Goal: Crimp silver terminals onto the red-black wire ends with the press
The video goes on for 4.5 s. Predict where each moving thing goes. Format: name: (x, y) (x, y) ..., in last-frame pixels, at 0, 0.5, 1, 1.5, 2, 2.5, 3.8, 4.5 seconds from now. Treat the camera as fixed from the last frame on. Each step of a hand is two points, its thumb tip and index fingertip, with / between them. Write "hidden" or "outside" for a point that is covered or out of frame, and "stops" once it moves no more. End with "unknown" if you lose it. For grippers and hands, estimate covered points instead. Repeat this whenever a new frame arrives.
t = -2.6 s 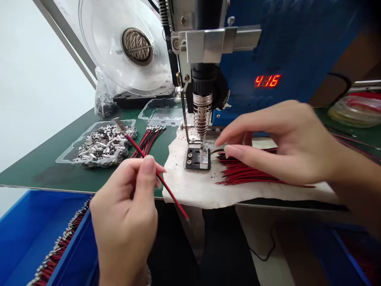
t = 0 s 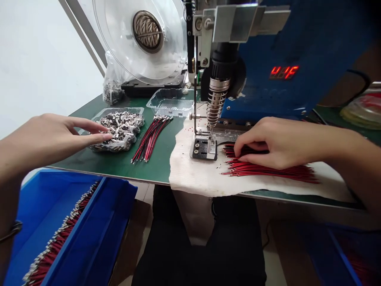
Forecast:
small silver terminal: hidden hidden hidden (189, 117) (201, 133) (208, 133) (195, 132) (205, 132)
left hand: (103, 132)/(98, 133) (108, 131)/(98, 134) (166, 141)/(160, 144) (194, 114)/(191, 119) (206, 132)/(201, 131) (208, 132)/(207, 132) (194, 128)/(192, 133) (209, 130)/(203, 133)
right hand: (240, 161)/(241, 162) (237, 158)/(240, 162) (238, 153)/(240, 159) (237, 154)/(238, 162) (235, 150)/(238, 154) (220, 137)/(221, 141) (220, 137)/(213, 140) (218, 137)/(217, 141)

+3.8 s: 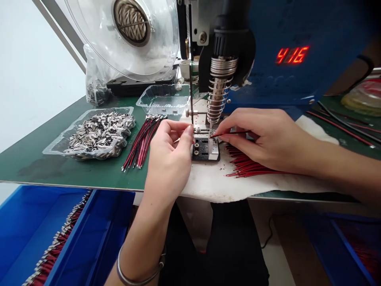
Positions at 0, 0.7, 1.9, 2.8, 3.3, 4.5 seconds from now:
small silver terminal: (193, 130) (205, 130) (210, 133) stops
red-black wire: (239, 133) (242, 133) (249, 133) stops
left hand: (192, 127)/(190, 132) (210, 127)/(203, 131) (212, 131)/(209, 134) (211, 130)/(208, 134) (210, 130)/(206, 135) (208, 129)/(205, 135)
right hand: (223, 135)/(215, 138) (221, 135)/(219, 140) (221, 133)/(224, 141) stops

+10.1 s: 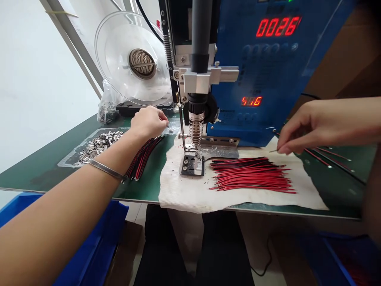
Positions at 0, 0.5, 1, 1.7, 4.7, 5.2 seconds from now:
left hand: (164, 128)/(167, 124) (117, 127)/(115, 129) (134, 137)/(114, 147) (131, 137)/(126, 137) unknown

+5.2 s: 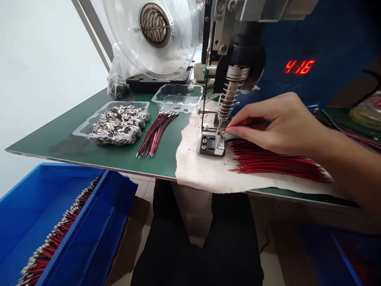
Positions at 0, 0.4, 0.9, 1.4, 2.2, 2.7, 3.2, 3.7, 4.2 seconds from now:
small silver terminal: hidden hidden (204, 107) (215, 126) (218, 129) stops
red-black wire: (252, 125) (252, 128) (253, 129) (253, 130) (251, 132) stops

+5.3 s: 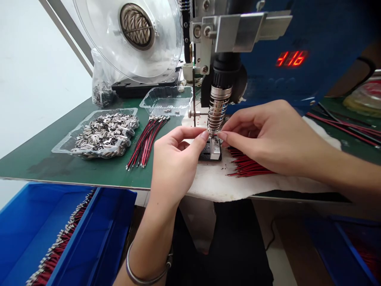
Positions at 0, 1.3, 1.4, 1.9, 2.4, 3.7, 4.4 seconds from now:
small silver terminal: (210, 134) (209, 134) (210, 133) (210, 132) (211, 134) (209, 134) (201, 136)
left hand: (210, 131)/(208, 135) (209, 131)/(206, 133) (210, 130)/(207, 132) (211, 133)/(207, 133) (210, 131)/(208, 135) (209, 130)/(206, 138) (199, 125)/(197, 147)
right hand: (221, 138)/(220, 146) (224, 132)/(220, 141) (224, 131)/(220, 140) (226, 130)/(224, 141) (223, 136)/(221, 143) stops

